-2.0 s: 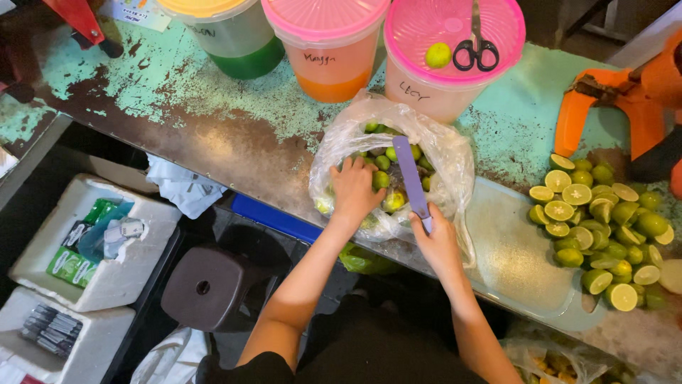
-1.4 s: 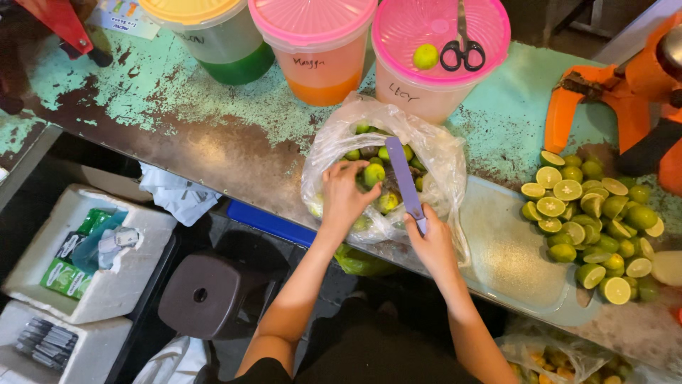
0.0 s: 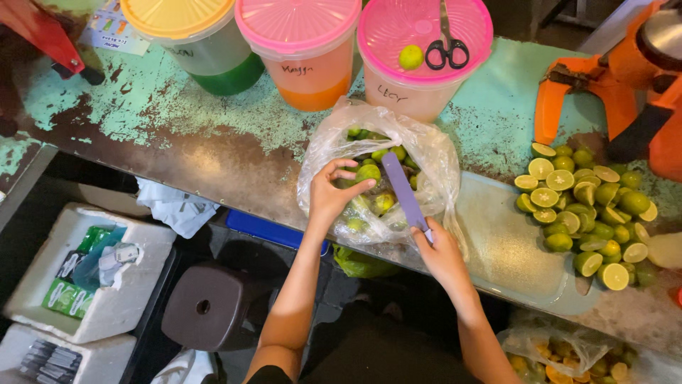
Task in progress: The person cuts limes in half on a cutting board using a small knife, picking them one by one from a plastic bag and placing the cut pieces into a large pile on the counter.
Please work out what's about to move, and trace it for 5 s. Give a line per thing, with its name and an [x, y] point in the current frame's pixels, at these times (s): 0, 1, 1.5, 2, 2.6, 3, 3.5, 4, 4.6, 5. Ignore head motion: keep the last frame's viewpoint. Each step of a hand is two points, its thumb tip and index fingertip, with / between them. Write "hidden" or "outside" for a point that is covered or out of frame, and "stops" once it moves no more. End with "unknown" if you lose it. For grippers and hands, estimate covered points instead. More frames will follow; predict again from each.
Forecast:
purple knife: [408, 199] [510, 232] [507, 228] [507, 206] [504, 201] [501, 208] [493, 211] [492, 218] [535, 231] [600, 258]
green lime: [369, 174] [500, 217] [499, 216] [498, 218] [498, 216] [498, 221] [503, 219] [502, 218] [514, 218] [532, 223]
left hand: [372, 183]/[355, 166] [501, 219]/[497, 212] [499, 216]/[500, 205] [497, 217]/[497, 207] [497, 217]/[498, 207] [497, 218]/[497, 208] [498, 215]/[497, 206] [494, 213]/[494, 205] [522, 216]/[518, 192] [537, 241]/[542, 214]
right hand: [413, 229]/[417, 228] [510, 259]/[508, 265] [508, 257]/[507, 265] [505, 230]/[503, 238] [502, 221]/[502, 234] [501, 229]/[499, 238] [493, 235]/[494, 244] [490, 245]/[491, 255] [523, 258]/[512, 270] [578, 276]/[561, 285]

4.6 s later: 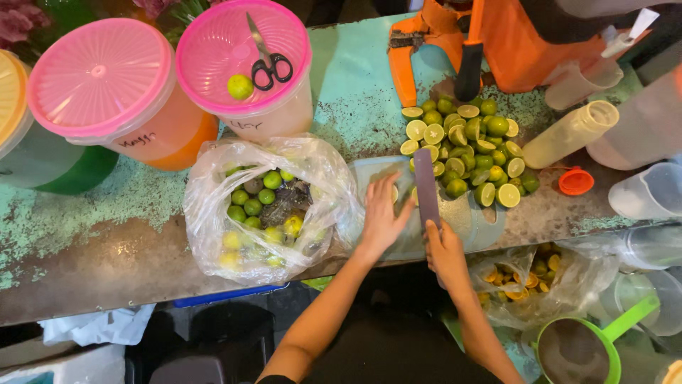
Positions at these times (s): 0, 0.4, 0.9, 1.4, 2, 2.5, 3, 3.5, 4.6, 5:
purple knife: [427, 196] [485, 195] [539, 200] [528, 194] [337, 200] [268, 228] [347, 202] [426, 206] [411, 204] [410, 192]
green lime: [403, 195] [422, 190] hidden hidden hidden hidden hidden hidden hidden hidden
green lime: hidden hidden hidden hidden hidden [232, 245] [297, 226] [404, 202] [400, 202] [400, 197]
left hand: [407, 191]/[396, 170] [432, 204]/[425, 180] [523, 175]/[518, 144] [503, 185]/[513, 144] [260, 234]/[258, 224] [240, 267]/[219, 241] [304, 239]/[283, 215] [404, 214]/[402, 192] [400, 198]/[397, 195] [401, 196]/[397, 194]
right hand: [427, 225]/[424, 238] [476, 218]/[468, 231] [522, 221]/[508, 232] [509, 217]/[498, 229] [339, 229]/[340, 229] [279, 255]/[287, 248] [342, 234]/[344, 239] [430, 231]/[426, 243] [420, 230]/[424, 237] [416, 214]/[418, 222]

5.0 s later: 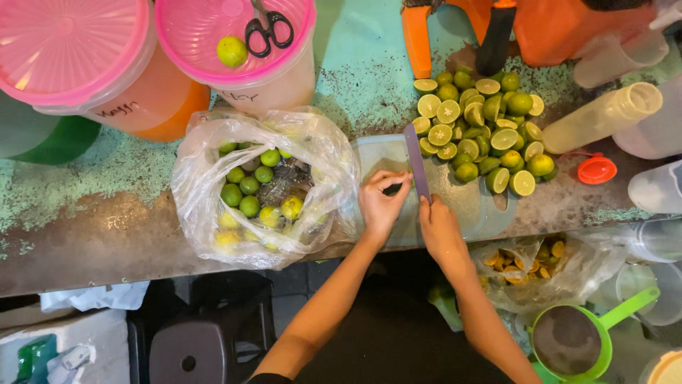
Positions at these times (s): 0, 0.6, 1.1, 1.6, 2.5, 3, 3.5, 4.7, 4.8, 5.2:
purple knife: [419, 172] [412, 162] [411, 168] [412, 173] [423, 202] [487, 185] [509, 194] [339, 181] [341, 183] [373, 181]
green lime: [408, 178] [408, 179] [407, 179] [410, 180] [419, 188] [444, 193] hidden hidden hidden hidden
left hand: [409, 178]/[405, 174] [409, 176]/[405, 173] [407, 175]/[403, 174] [407, 175]/[402, 176] [406, 174]/[404, 172] [444, 188]/[432, 163] [479, 173]/[472, 161] [256, 188]/[253, 170] [251, 190]/[243, 179] [272, 191]/[252, 178]
right hand: [423, 197]/[425, 205] [418, 187]/[421, 193] [417, 195]/[422, 200] [417, 203]/[423, 208] [429, 232]/[434, 238] [480, 214]/[472, 229] [500, 220]/[490, 233] [345, 215]/[347, 221] [346, 215]/[348, 223] [374, 213]/[375, 222]

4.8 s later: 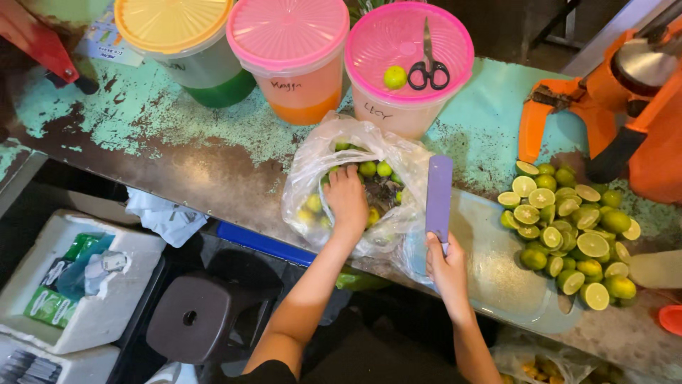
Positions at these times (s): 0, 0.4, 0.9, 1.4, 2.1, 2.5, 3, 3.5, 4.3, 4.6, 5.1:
purple knife: [438, 207] [465, 218] [520, 248] [507, 251] [497, 242] [494, 238] [492, 230] [492, 227] [489, 249] [490, 230] [488, 232]
green lime: hidden [379, 175] [501, 242] [497, 237] [490, 237] [489, 234] [487, 233] [489, 232] [489, 235] [491, 232] [497, 233]
left hand: [354, 182]/[352, 170] [378, 188]/[367, 170] [494, 256]/[503, 232] [494, 238]/[495, 229] [486, 236]/[489, 227] [487, 235]/[487, 228] [486, 234]/[488, 226] [486, 233]/[488, 225] stops
right hand: [430, 236]/[429, 244] [455, 247]/[452, 255] [507, 273]/[499, 281] [502, 278]/[503, 283] [496, 270]/[494, 278] [491, 266]/[490, 274] [489, 256]/[489, 265] [487, 250]/[488, 261] [484, 277]/[483, 287] [487, 255]/[485, 269] [482, 252]/[481, 268]

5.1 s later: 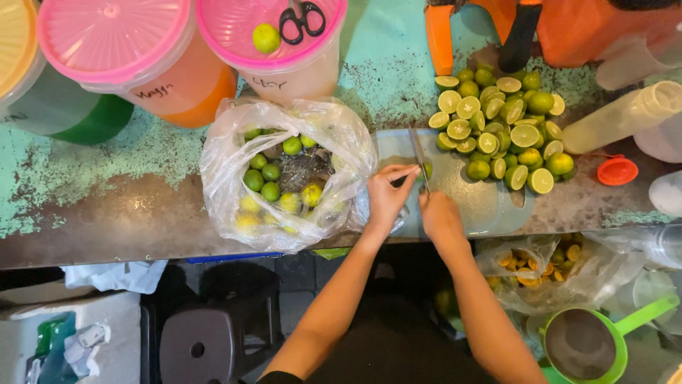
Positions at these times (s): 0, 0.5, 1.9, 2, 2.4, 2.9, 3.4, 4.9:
purple knife: [422, 169] [453, 178] [502, 177] [445, 166] [303, 149] [324, 139] [344, 130] [384, 101]
clear plastic bag of limes: [288, 175] [288, 175] [288, 175] [288, 175] [283, 178] [294, 162] [305, 165] [304, 172]
left hand: [416, 169]/[414, 162] [406, 169]/[413, 153] [459, 186]/[459, 183] [380, 182]/[383, 177] [254, 204]/[245, 194] [269, 159]/[249, 123] [261, 166]/[248, 133] [264, 153]/[254, 150]
right hand: [423, 191]/[428, 205] [453, 204]/[455, 224] [477, 209]/[473, 221] [423, 201]/[423, 206] [312, 166]/[309, 148] [329, 144]/[320, 108] [357, 147]/[359, 112] [384, 132]/[389, 107]

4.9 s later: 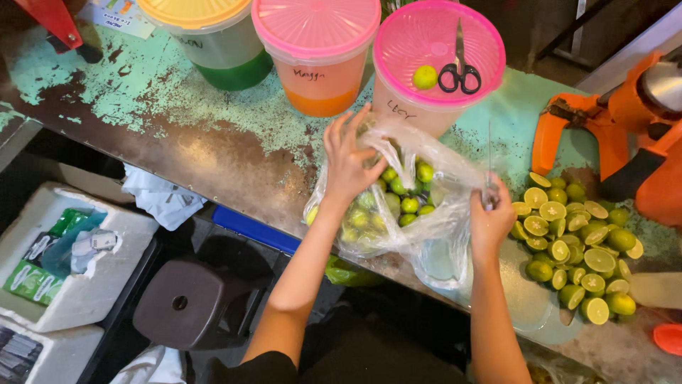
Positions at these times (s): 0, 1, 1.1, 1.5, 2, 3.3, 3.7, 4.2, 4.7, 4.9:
purple knife: [489, 169] [467, 179] [464, 183] [454, 194] [501, 222] [502, 263] [503, 233] [500, 232] [495, 233] [493, 248]
yellow-green lime: [424, 172] [430, 174] [431, 173] [423, 170] [497, 238] [497, 252] [496, 247] stops
left hand: [383, 159]/[375, 153] [432, 177]/[439, 163] [430, 188]/[437, 165] [420, 183]/[429, 161] [492, 247]/[507, 224] [496, 247]/[495, 238] [496, 246]/[495, 237] [494, 244]/[495, 235] stops
right hand: [476, 194]/[490, 176] [460, 210]/[503, 186] [452, 212]/[500, 194] [435, 222]/[473, 203] [479, 252]/[504, 242] [501, 290]/[503, 293] [499, 259]/[503, 261] [494, 259]/[495, 261] [488, 260]/[493, 261] [486, 278]/[493, 276]

